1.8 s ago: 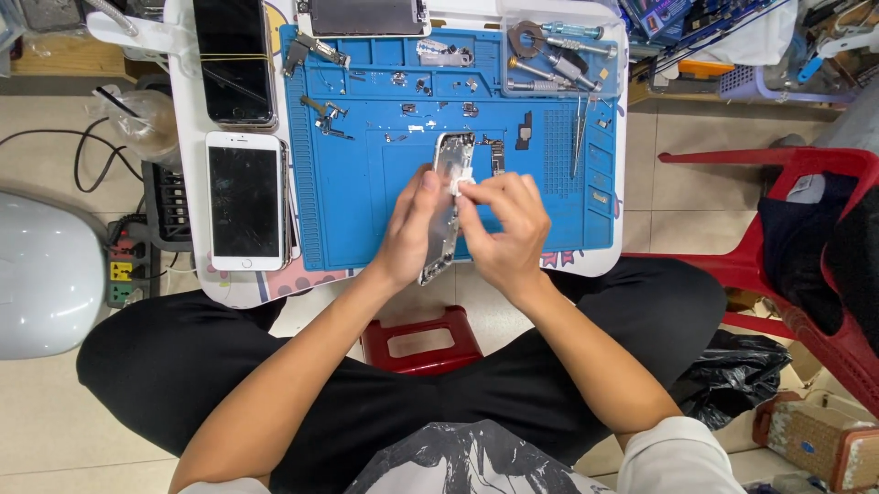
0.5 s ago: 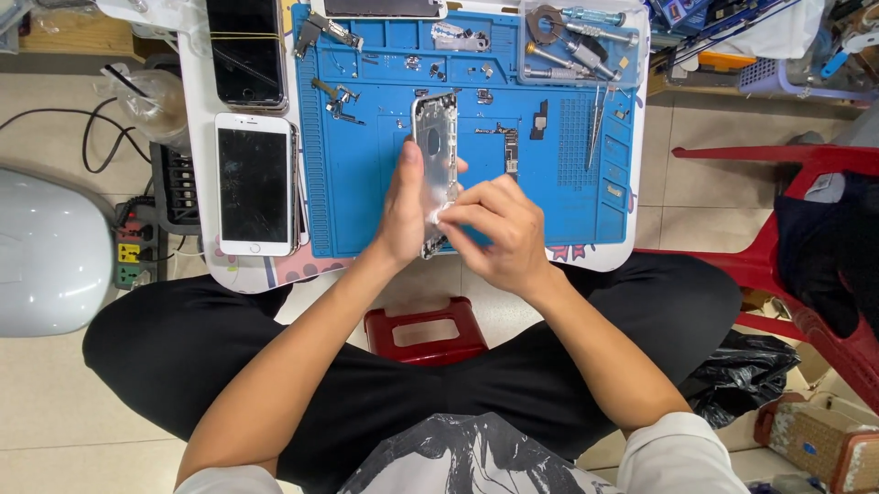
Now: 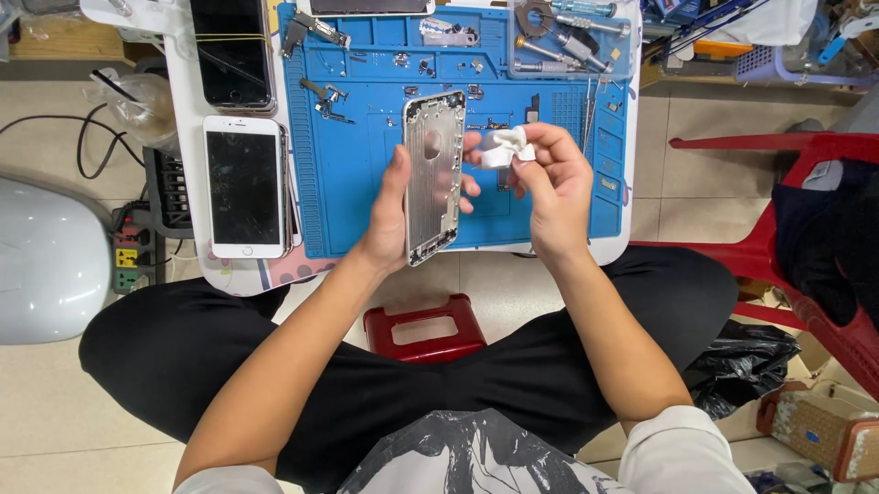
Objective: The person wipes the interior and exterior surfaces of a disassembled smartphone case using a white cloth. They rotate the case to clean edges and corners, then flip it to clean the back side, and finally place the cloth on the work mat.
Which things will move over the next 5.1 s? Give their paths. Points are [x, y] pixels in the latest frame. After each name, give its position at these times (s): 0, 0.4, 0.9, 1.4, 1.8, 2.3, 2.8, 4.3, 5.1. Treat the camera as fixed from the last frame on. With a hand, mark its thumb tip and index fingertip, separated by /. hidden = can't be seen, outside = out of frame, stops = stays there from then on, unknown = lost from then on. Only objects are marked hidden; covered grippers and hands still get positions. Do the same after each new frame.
silver phone back housing: [433, 178] [440, 187] [436, 182] [423, 151] [440, 182] [441, 178] [435, 176] [439, 199] [413, 171]
white cleaning cloth: [505, 148] [504, 166] [482, 174] [532, 128] [466, 166] [439, 173] [434, 188] [445, 146] [425, 159]
left hand: [398, 144]/[474, 137] [408, 148]/[485, 150] [417, 155]/[476, 155] [381, 104]/[440, 102] [392, 128]/[466, 126] [387, 136]/[474, 157] [383, 133]/[462, 142] [409, 137]/[476, 137] [360, 136]/[429, 126]
right hand: [518, 155]/[518, 137] [553, 141]/[513, 152] [466, 176]/[457, 159] [540, 127]/[542, 117] [453, 196]/[455, 176] [427, 267]/[422, 217] [419, 248]/[421, 192] [422, 229]/[420, 153] [412, 268]/[409, 180]

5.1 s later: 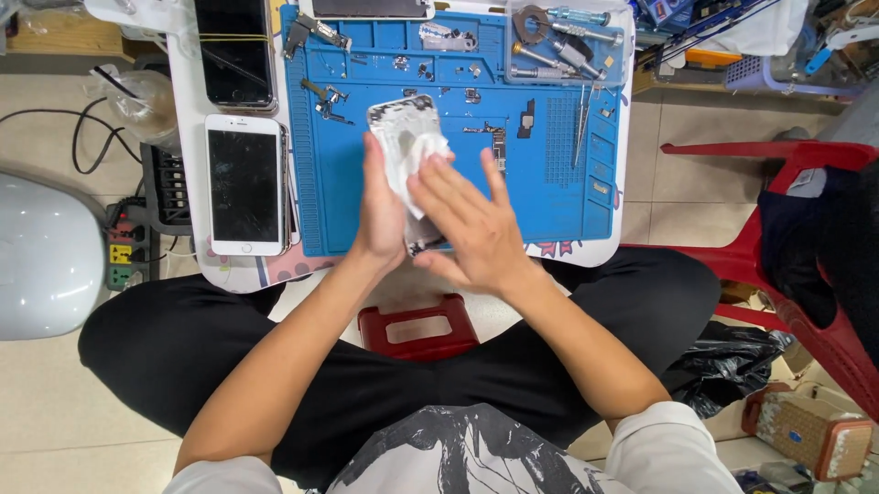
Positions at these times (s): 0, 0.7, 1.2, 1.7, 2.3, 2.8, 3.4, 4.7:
silver phone back housing: [411, 173] [375, 147] [367, 146] [369, 143] [390, 153] [430, 181] [471, 197] [478, 193]
white cleaning cloth: [423, 162] [408, 180] [403, 174] [397, 191] [399, 204] [513, 150] [500, 197] [499, 199]
left hand: [359, 138]/[427, 130] [316, 117]/[383, 96] [307, 109]/[369, 92] [306, 109]/[393, 89] [333, 112]/[415, 106] [448, 161]/[448, 149] [476, 178]/[480, 173] [494, 226]/[473, 154]
right hand: [409, 268]/[407, 182] [409, 282]/[398, 206] [395, 264]/[388, 187] [401, 261]/[397, 212] [387, 284]/[384, 230] [516, 158]/[524, 151] [495, 201]/[497, 182] [491, 197]/[514, 184]

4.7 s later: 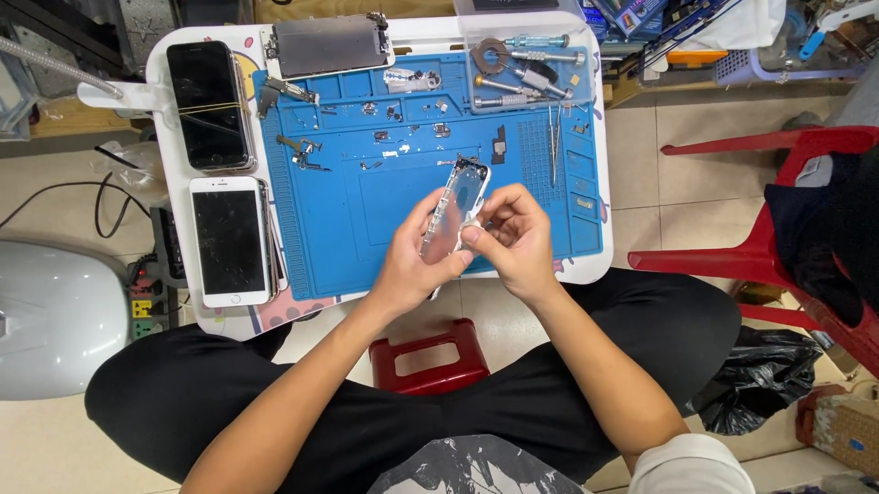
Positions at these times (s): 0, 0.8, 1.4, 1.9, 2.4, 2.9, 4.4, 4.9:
silver phone back housing: [452, 222] [445, 230] [447, 245] [438, 216] [434, 208] [437, 207] [443, 208] [428, 198]
white cleaning cloth: [471, 226] [475, 213] [485, 222] [519, 187] [481, 204] [477, 220] [494, 219] [476, 216]
left hand: [469, 253]/[445, 184] [468, 263]/[450, 189] [469, 276]/[463, 201] [458, 243]/[427, 183] [466, 245]/[409, 174] [464, 251]/[410, 170] [459, 263]/[421, 172] [451, 248]/[400, 166]
right hand: [463, 226]/[485, 210] [468, 208]/[482, 181] [469, 225]/[469, 187] [501, 182]/[515, 175] [482, 192]/[474, 202] [471, 202]/[468, 204] [469, 211]/[469, 216] [478, 195]/[474, 185]

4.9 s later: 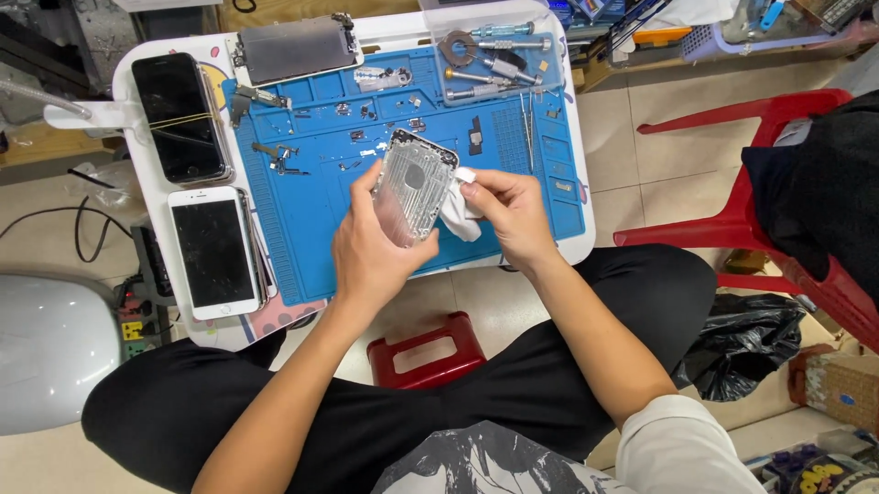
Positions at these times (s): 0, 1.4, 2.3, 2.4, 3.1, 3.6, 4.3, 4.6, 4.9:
silver phone back housing: [411, 192] [430, 203] [437, 212] [439, 213] [443, 226] [446, 233] [428, 216] [447, 234] [439, 236]
white cleaning cloth: [460, 207] [474, 238] [480, 221] [477, 221] [478, 204] [459, 227] [410, 275] [474, 196] [502, 153]
left hand: [437, 239]/[380, 162] [436, 253]/[393, 171] [458, 265]/[416, 187] [459, 266]/[423, 193] [461, 267]/[432, 200] [431, 216]/[453, 207] [420, 206]/[427, 198] [448, 226]/[448, 210] [438, 216]/[437, 207]
right hand: [461, 186]/[456, 176] [465, 214]/[478, 220] [468, 194]/[483, 203] [474, 191]/[489, 203] [473, 178]/[487, 197] [447, 192]/[468, 220] [394, 262]/[427, 279] [484, 150]/[494, 193] [527, 129]/[523, 161]

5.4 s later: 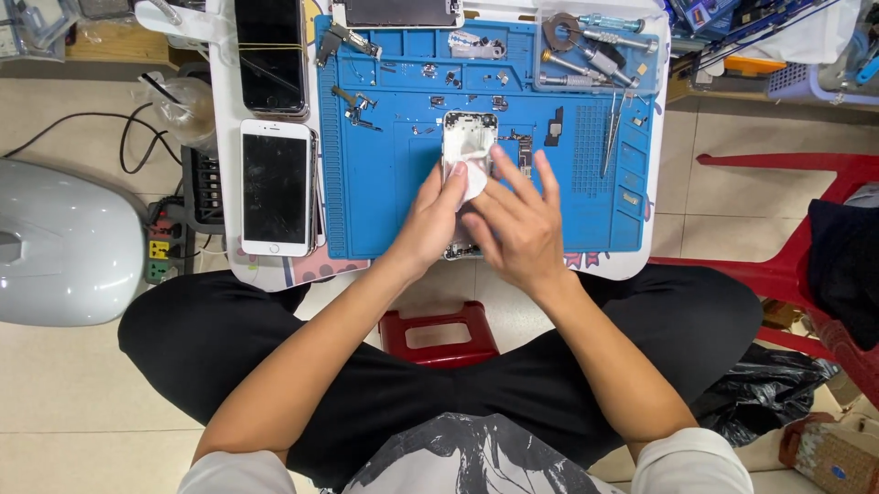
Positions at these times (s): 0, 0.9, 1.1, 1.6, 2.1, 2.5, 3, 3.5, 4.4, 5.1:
silver phone back housing: [468, 184] [476, 170] [468, 168] [471, 175] [483, 191] [470, 185] [462, 177] [449, 177] [432, 162] [426, 166]
white cleaning cloth: [471, 167] [496, 158] [487, 164] [484, 169] [498, 190] [472, 214] [462, 240] [453, 229] [478, 209] [441, 242]
left hand: [471, 161]/[483, 152] [474, 183]/[487, 120] [464, 180]/[471, 114] [465, 181]/[474, 121] [471, 189]/[490, 138] [459, 177]/[473, 141] [452, 166]/[460, 139] [428, 159]/[448, 144] [396, 130]/[463, 150] [382, 144]/[452, 161]
right hand: [461, 212]/[461, 185] [529, 241]/[539, 161] [511, 246]/[508, 181] [481, 225]/[521, 179] [483, 205]/[512, 182] [465, 233]/[473, 224] [446, 250]/[457, 234] [450, 248]/[450, 221] [482, 205]/[479, 208] [444, 238]/[438, 239]

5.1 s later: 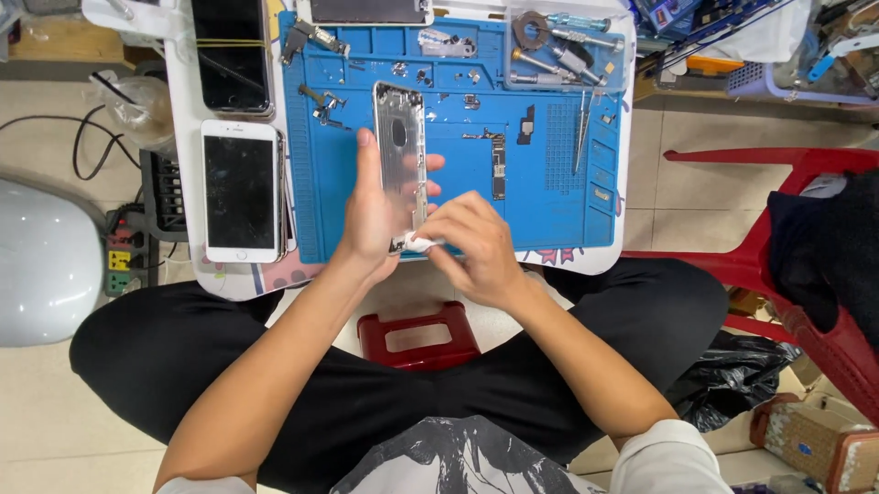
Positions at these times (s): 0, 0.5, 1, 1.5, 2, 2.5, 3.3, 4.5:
silver phone back housing: [401, 166] [396, 152] [429, 164] [428, 160] [453, 194] [453, 184] [446, 180] [466, 184]
white cleaning cloth: [419, 243] [458, 198] [473, 198] [487, 196] [459, 156] [447, 179] [422, 207] [452, 211]
left hand: [355, 144]/[428, 160] [361, 122]/[413, 117] [429, 149]/[404, 126] [369, 126]/[451, 116] [420, 152]/[477, 157] [429, 147]/[487, 160] [419, 145]/[474, 162] [441, 178]/[473, 165]
right hand: [421, 239]/[416, 240] [467, 202]/[457, 201] [457, 202]/[453, 195] [488, 189]/[486, 181] [448, 225]/[466, 134] [438, 246]/[451, 163] [417, 271]/[409, 208] [456, 205]/[447, 204]

